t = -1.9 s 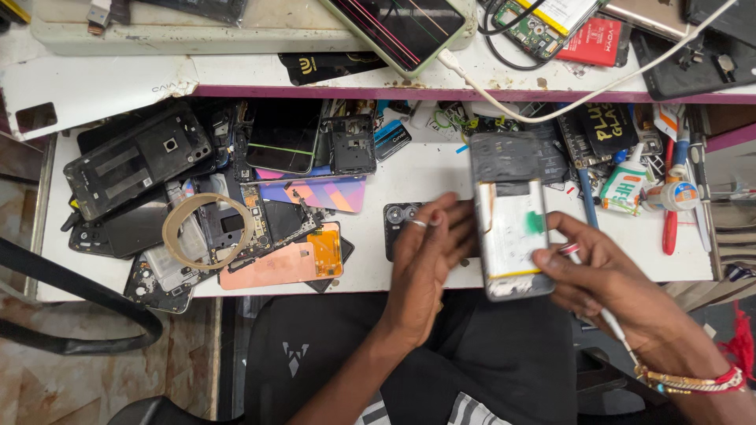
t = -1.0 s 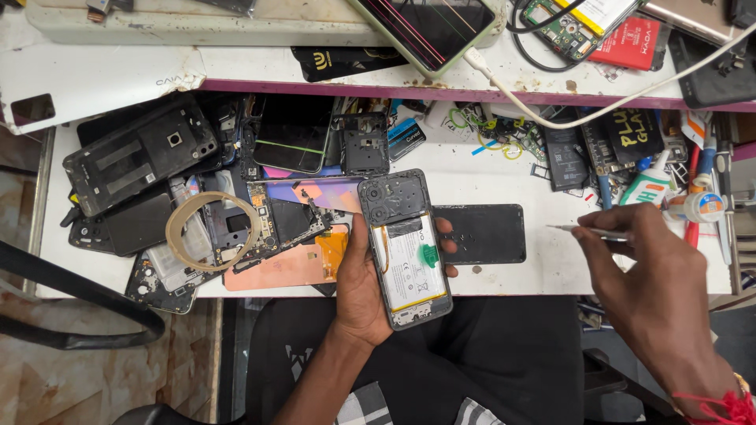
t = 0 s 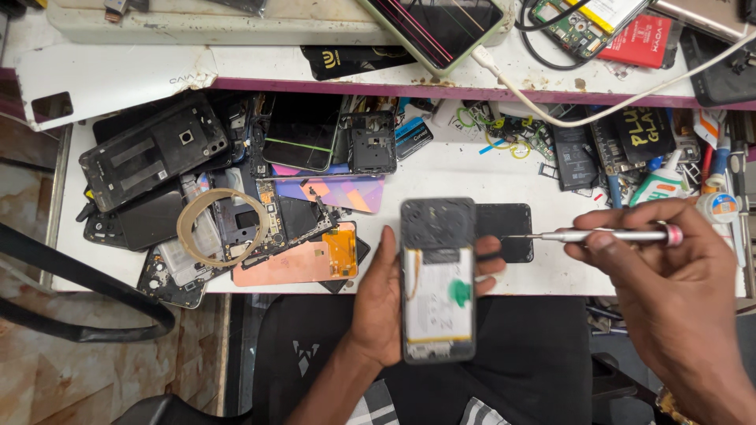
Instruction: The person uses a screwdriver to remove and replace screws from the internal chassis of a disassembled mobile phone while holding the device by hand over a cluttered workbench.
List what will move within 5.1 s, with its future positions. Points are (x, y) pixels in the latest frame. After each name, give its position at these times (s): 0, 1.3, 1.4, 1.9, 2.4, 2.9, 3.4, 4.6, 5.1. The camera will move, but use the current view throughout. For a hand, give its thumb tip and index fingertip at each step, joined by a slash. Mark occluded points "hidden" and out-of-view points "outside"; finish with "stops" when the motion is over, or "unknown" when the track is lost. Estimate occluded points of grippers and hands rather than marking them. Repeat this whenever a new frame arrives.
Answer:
opened phone with exposed battery: (438, 280) (476, 321) (477, 322) (474, 319) (456, 306) (454, 309) (414, 285) (450, 299) (452, 301)
silver precision screwdriver with red cap: (602, 236) (619, 238) (621, 239) (594, 274) (575, 262) (562, 258) (566, 236) (576, 252) (571, 254)
left hand: (383, 227)/(470, 224) (424, 250)/(517, 264) (425, 252)/(517, 266) (441, 264)/(505, 268) (431, 250)/(487, 265) (426, 249)/(484, 264) (372, 231)/(439, 232) (402, 234)/(483, 233) (403, 237)/(484, 233)
right hand: (605, 237)/(625, 224) (624, 244)/(651, 224) (624, 243)/(651, 224) (573, 282)/(616, 263) (561, 269)/(571, 241) (551, 259)/(566, 253) (552, 235)/(568, 233) (578, 244)/(587, 241) (568, 246)/(575, 243)

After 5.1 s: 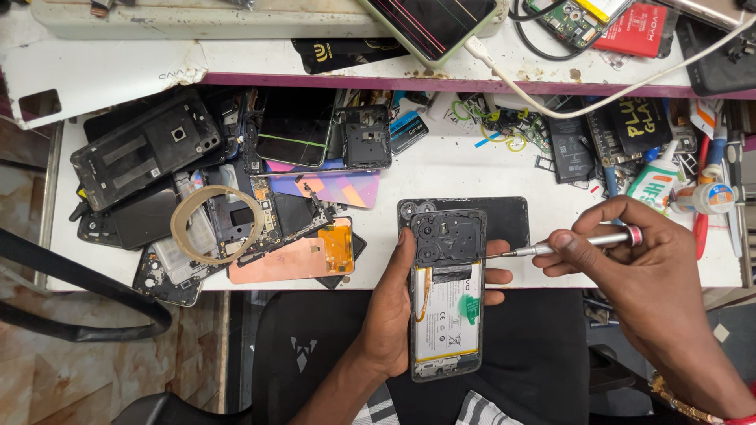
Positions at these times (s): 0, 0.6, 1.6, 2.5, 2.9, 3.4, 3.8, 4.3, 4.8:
opened phone with exposed battery: (448, 294) (450, 297) (450, 298) (446, 297) (447, 297) (440, 293) (438, 297) (418, 286) (413, 286)
silver precision screwdriver with red cap: (567, 246) (565, 249) (562, 248) (566, 262) (553, 280) (536, 265) (537, 272) (548, 247) (526, 252)
left hand: (398, 230)/(479, 226) (401, 233)/(481, 231) (401, 235)/(481, 235) (399, 240)/(476, 241) (408, 240)/(481, 250) (397, 236)/(469, 242) (402, 238)/(473, 245) (375, 234)/(445, 236) (371, 230)/(436, 231)
right hand: (564, 237)/(571, 234) (562, 237)/(570, 236) (566, 237)/(571, 234) (551, 261)/(574, 254) (540, 279)/(559, 267) (527, 291)/(557, 253) (521, 281)/(536, 262) (538, 246)/(560, 241) (514, 255)/(526, 244)

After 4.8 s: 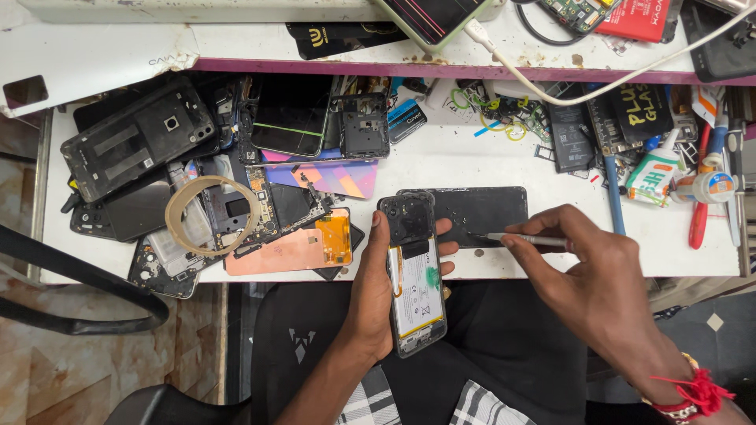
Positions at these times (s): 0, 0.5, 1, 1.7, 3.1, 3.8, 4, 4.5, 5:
opened phone with exposed battery: (412, 274) (452, 292) (459, 295) (461, 297) (458, 295) (456, 294) (451, 291) (452, 295) (434, 287)
silver precision screwdriver with red cap: (527, 238) (548, 242) (538, 248) (534, 247) (564, 266) (545, 294) (532, 298) (531, 301) (546, 264)
left hand: (369, 217)/(436, 218) (403, 226)/(491, 241) (418, 230)/(495, 250) (470, 277)/(496, 257) (472, 267)/(490, 251) (472, 266)/(489, 252) (466, 262)/(481, 246) (465, 265)/(481, 250) (444, 258)/(456, 243)
right hand: (515, 242)/(527, 231) (553, 229)/(556, 234) (547, 233)/(551, 239) (543, 233)/(547, 242) (551, 265)/(573, 260) (517, 285)/(552, 279) (507, 305)/(518, 290) (498, 292)/(527, 285) (517, 258)/(549, 257)

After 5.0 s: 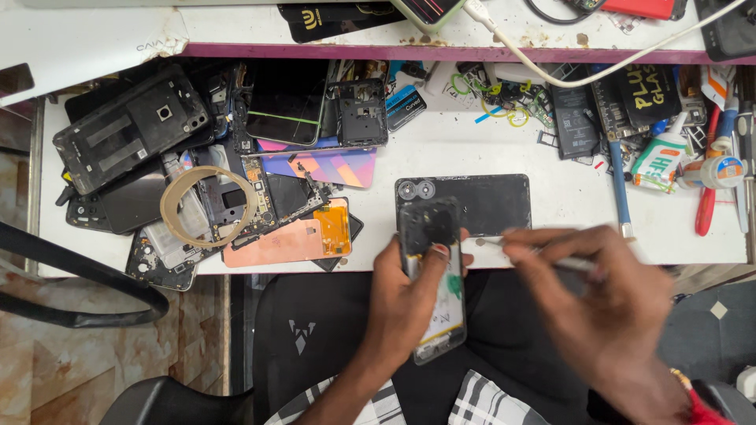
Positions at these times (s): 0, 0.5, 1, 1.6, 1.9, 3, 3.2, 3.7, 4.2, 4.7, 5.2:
opened phone with exposed battery: (432, 280) (417, 272) (415, 272) (425, 278) (423, 277) (423, 276) (424, 276) (424, 277) (464, 290) stops
silver precision screwdriver with red cap: (547, 255) (527, 218) (536, 213) (524, 219) (528, 215) (544, 217) (545, 210) (558, 207) (573, 222) (581, 223) (568, 230)
left hand: (443, 249)/(455, 235) (425, 233)/(435, 223) (423, 234)/(433, 226) (433, 242)/(444, 233) (430, 238)/(441, 230) (429, 236)/(442, 228) (429, 237)/(442, 229) (432, 240)/(445, 231) (476, 261)/(496, 241) stops
right hand: (517, 249)/(550, 247) (520, 222)/(529, 214) (530, 216)/(544, 206) (518, 222)/(522, 214) (520, 215)/(526, 206) (536, 213)/(544, 204) (540, 205)/(549, 199) (557, 199)/(567, 192) (587, 206)/(583, 198) (590, 206)/(584, 198) (577, 214)/(571, 211)

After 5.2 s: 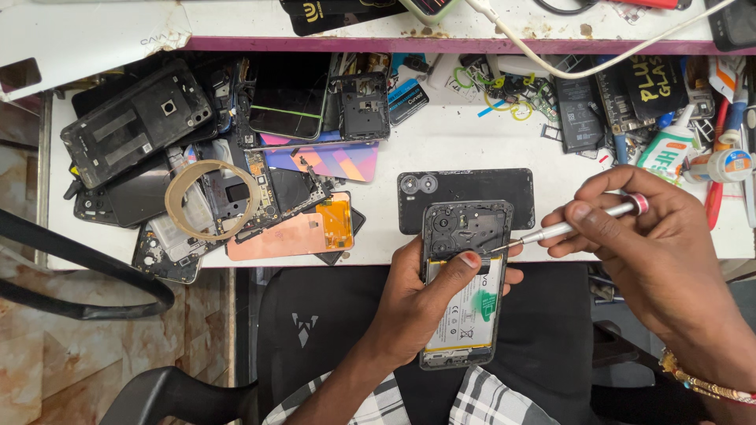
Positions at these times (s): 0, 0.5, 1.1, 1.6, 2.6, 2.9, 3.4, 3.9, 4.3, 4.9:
opened phone with exposed battery: (464, 284) (463, 286) (466, 292) (470, 292) (467, 290) (467, 290) (462, 287) (449, 283) (453, 290) (450, 290)
silver precision screwdriver with red cap: (571, 226) (584, 217) (605, 201) (599, 209) (600, 209) (601, 210) (607, 210) (558, 245) (561, 228) (550, 231)
left hand: (474, 252)/(493, 233) (470, 251)/(495, 227) (471, 255)/(498, 235) (476, 256)/(502, 238) (476, 254)/(498, 234) (476, 255)/(498, 233) (471, 251)/(487, 231) (462, 246)/(476, 232) (464, 253)/(477, 239) (462, 253)/(473, 244)
right hand: (580, 209)/(574, 206) (596, 199)/(587, 193) (623, 179)/(618, 180) (612, 189)/(605, 186) (610, 188)/(604, 187) (608, 189)/(604, 186) (605, 197)/(623, 192) (522, 269)/(574, 240) (528, 242)/(585, 212) (537, 243)/(556, 224)

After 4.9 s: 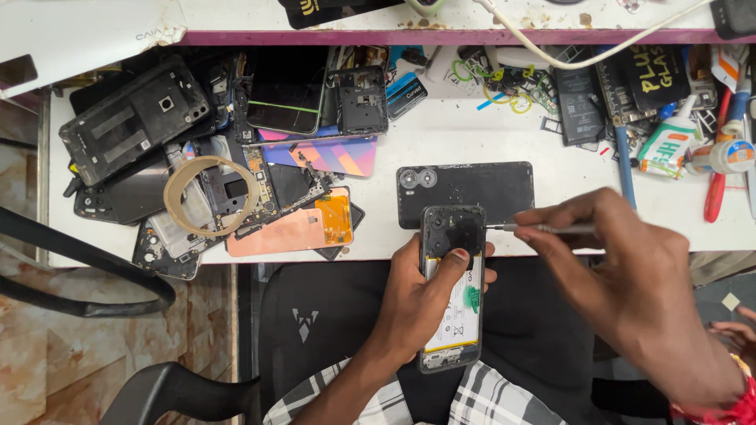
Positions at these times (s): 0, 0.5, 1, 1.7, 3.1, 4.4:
opened phone with exposed battery: (451, 288) (434, 280) (435, 280) (478, 295) stops
silver precision screwdriver with red cap: (552, 228) (547, 211) (565, 195) (572, 222) stops
left hand: (463, 251)/(474, 241) (439, 237)/(453, 231) (441, 239)/(455, 232) (489, 261)/(511, 245) (495, 262)/(511, 245) (494, 264)/(505, 246)
right hand: (538, 240)/(558, 221) (533, 213)/(552, 207) (554, 193)/(574, 186) (580, 212)/(587, 204) (575, 208)/(581, 202) (574, 205)/(580, 202)

